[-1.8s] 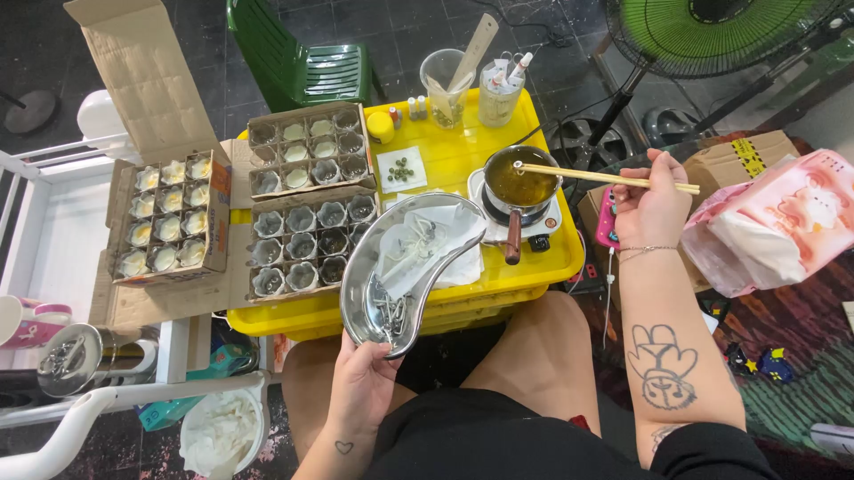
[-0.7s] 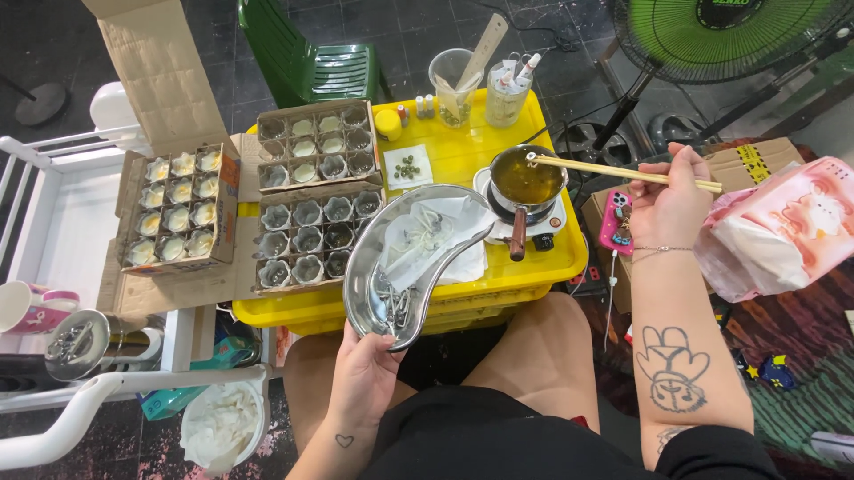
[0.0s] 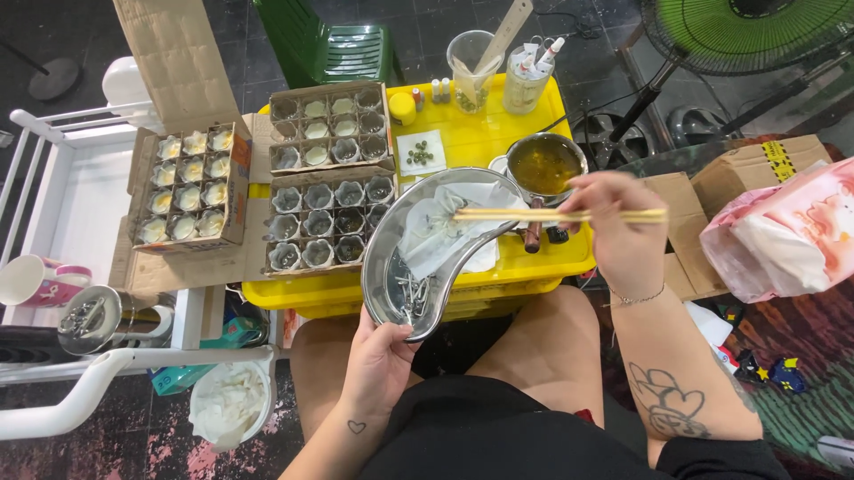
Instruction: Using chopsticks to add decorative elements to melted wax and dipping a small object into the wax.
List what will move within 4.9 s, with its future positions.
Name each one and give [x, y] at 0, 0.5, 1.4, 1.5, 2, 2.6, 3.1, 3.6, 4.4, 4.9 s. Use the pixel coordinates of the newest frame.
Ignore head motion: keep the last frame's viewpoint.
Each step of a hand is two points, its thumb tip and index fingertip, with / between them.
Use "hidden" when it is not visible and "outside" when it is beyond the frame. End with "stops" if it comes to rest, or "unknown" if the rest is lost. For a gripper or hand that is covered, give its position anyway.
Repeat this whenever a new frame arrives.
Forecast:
pair of wooden chopsticks: [560, 215] [620, 189] [635, 167] [632, 170] [619, 186] [618, 183] [618, 189] [625, 176] [603, 173] [618, 168]
right hand: [596, 191]/[580, 186] [681, 155]/[659, 163] [639, 139]/[627, 159] [639, 140]/[624, 158] [649, 156]/[636, 158] [626, 150]/[616, 151] [652, 158]/[635, 162] [692, 151]/[673, 153] [626, 140]/[614, 141] [680, 135]/[662, 137]

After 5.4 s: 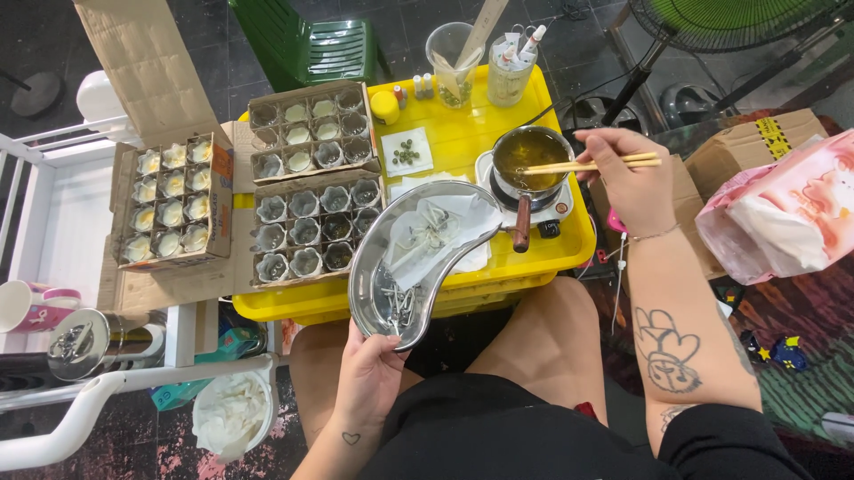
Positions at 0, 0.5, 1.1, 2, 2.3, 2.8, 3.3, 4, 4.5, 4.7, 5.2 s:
steel kidney-shaped tray: [412, 252] [411, 250] [411, 250] [412, 250] [412, 250] [412, 250] [411, 251] [413, 246] [415, 228] [418, 230] [408, 235]
pair of wooden chopsticks: [590, 165] [589, 160] [619, 154] [622, 163] [609, 174] [601, 179] [606, 172] [632, 157] [630, 149] [580, 175] [585, 197]
small candle wick with metal tab: hidden hidden [519, 140] [518, 153] [508, 169] [501, 177] [506, 167] [522, 142] [512, 136] [461, 178] hidden
left hand: [392, 337]/[381, 294] [391, 335]/[380, 293] [390, 334]/[380, 292] [392, 335]/[382, 291] [392, 334]/[381, 291] [392, 334]/[381, 291] [391, 336]/[380, 292] [393, 329]/[382, 288] [394, 312]/[383, 270] [394, 315]/[386, 275] [387, 323]/[379, 280]
right hand: [593, 140]/[582, 136] [641, 122]/[625, 126] [698, 125]/[678, 125] [699, 128]/[680, 129] [679, 138]/[664, 139] [669, 141]/[656, 145] [684, 135]/[665, 137] [724, 130]/[702, 127] [726, 117]/[702, 117] [659, 130]/[643, 132] [633, 155]/[613, 161]

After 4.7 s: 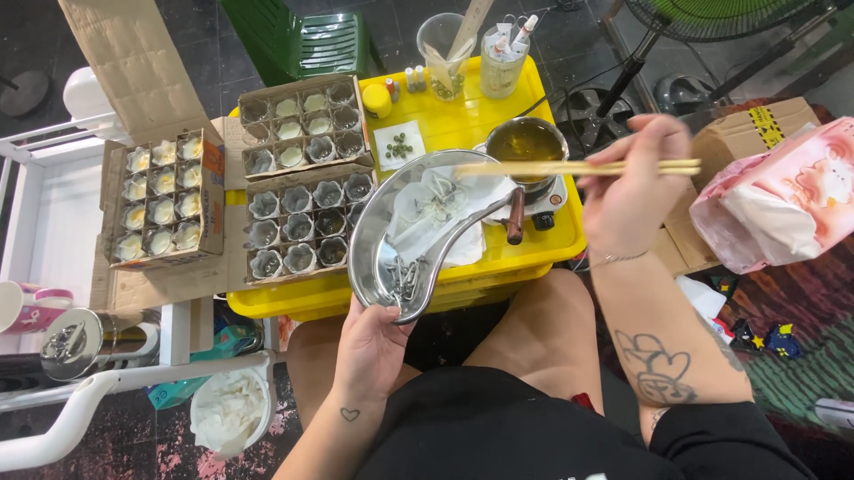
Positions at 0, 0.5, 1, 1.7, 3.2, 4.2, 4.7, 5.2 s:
steel kidney-shaped tray: [416, 224] [406, 229] [399, 237] [398, 238] [401, 236] [399, 237] [400, 238] [405, 235]
pair of wooden chopsticks: [578, 168] [583, 190] [625, 153] [577, 156] [604, 154] [595, 156] [616, 153] [618, 158]
small candle wick with metal tab: hidden hidden hidden hidden [510, 157] [499, 149] [515, 138] [518, 136]
left hand: [392, 310]/[385, 270] [385, 317]/[377, 275] [377, 324]/[368, 281] [377, 324]/[369, 282] [380, 321]/[371, 281] stops
right hand: [657, 122]/[642, 124] [631, 148]/[611, 153] [658, 117]/[632, 137] [583, 131]/[571, 140] [642, 114]/[622, 123] [661, 121]/[642, 125] [695, 124]/[674, 125] [698, 134]/[678, 134]

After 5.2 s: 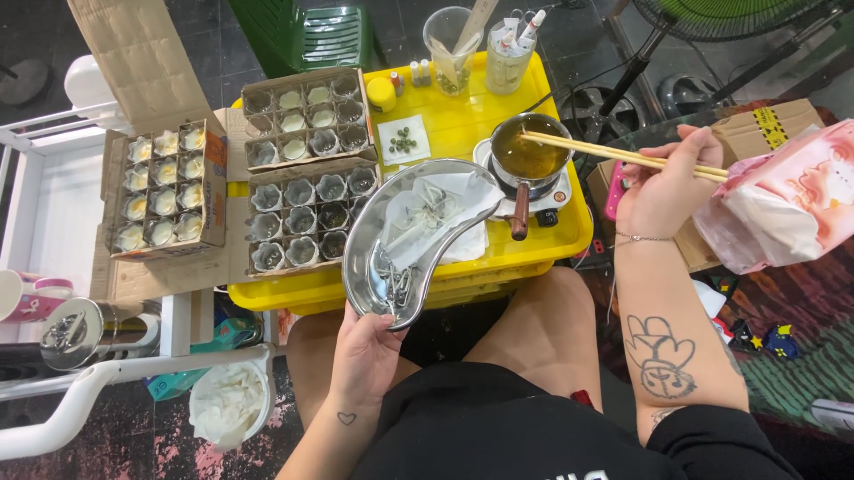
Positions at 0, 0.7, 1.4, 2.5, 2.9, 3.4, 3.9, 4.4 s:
pair of wooden chopsticks: [624, 156] [545, 200] [628, 160] [599, 154] [617, 151] [600, 155] [600, 149] [615, 150]
small candle wick with metal tab: [523, 133] [444, 213] hidden hidden hidden hidden hidden hidden
right hand: [706, 133]/[685, 132] [574, 165]/[558, 168] [636, 130]/[624, 132] [636, 116]/[625, 117] [682, 111]/[668, 111] [603, 136]/[597, 127] [639, 105]/[626, 107] [682, 123]/[670, 121]

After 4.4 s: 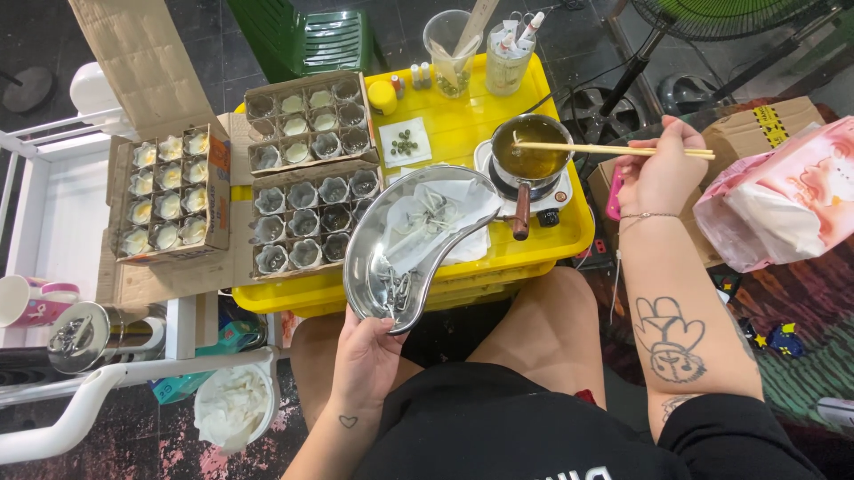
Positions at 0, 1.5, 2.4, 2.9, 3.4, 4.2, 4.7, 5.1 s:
steel kidney-shaped tray: [408, 237] [407, 238] [409, 229] [429, 225] [418, 234] stops
pair of wooden chopsticks: [614, 149] [633, 147] [635, 144] [580, 183] [650, 150] [607, 160] [613, 157] [616, 149]
small candle wick with metal tab: [515, 143] [530, 140] [530, 135] [465, 195] hidden hidden hidden hidden
left hand: [386, 321]/[378, 280] [385, 322]/[377, 282] [384, 314]/[377, 272] [400, 314]/[392, 268] [393, 320]/[384, 279] stops
right hand: [680, 122]/[668, 120] [710, 110]/[694, 109] [712, 107]/[698, 106] [635, 134]/[622, 132] [692, 112]/[671, 103] [627, 127]/[619, 130] [676, 120]/[661, 121] [657, 112]/[641, 115]

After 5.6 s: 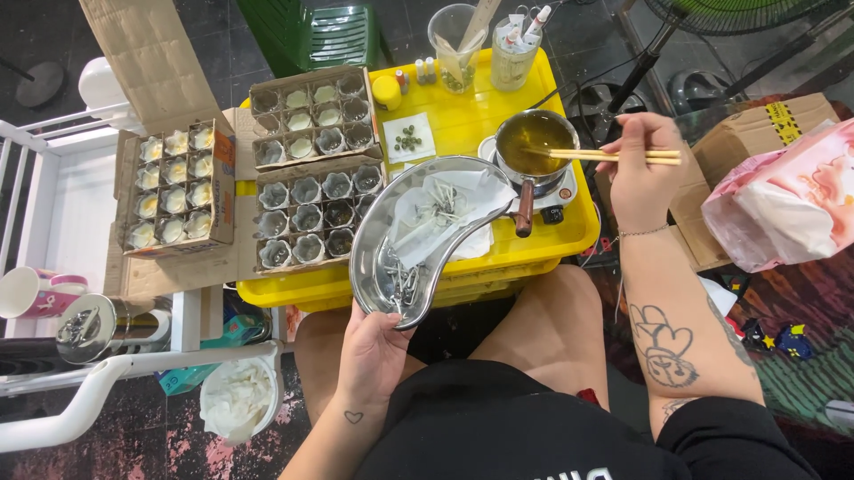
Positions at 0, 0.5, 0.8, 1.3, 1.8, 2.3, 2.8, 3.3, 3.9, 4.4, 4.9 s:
pair of wooden chopsticks: [612, 156] [627, 155] [603, 160] [611, 164] [606, 164] [593, 168] [605, 167] [599, 169] [627, 142] [638, 136] [644, 140]
right hand: [632, 123]/[625, 124] [679, 118]/[667, 120] [602, 136]/[597, 131] [631, 138]/[628, 139] [597, 141]/[596, 134] [583, 153]/[584, 152] [612, 159]/[621, 158] [577, 156]/[578, 143] [702, 106]/[687, 104] [724, 110]/[708, 105] [735, 107]/[716, 103]

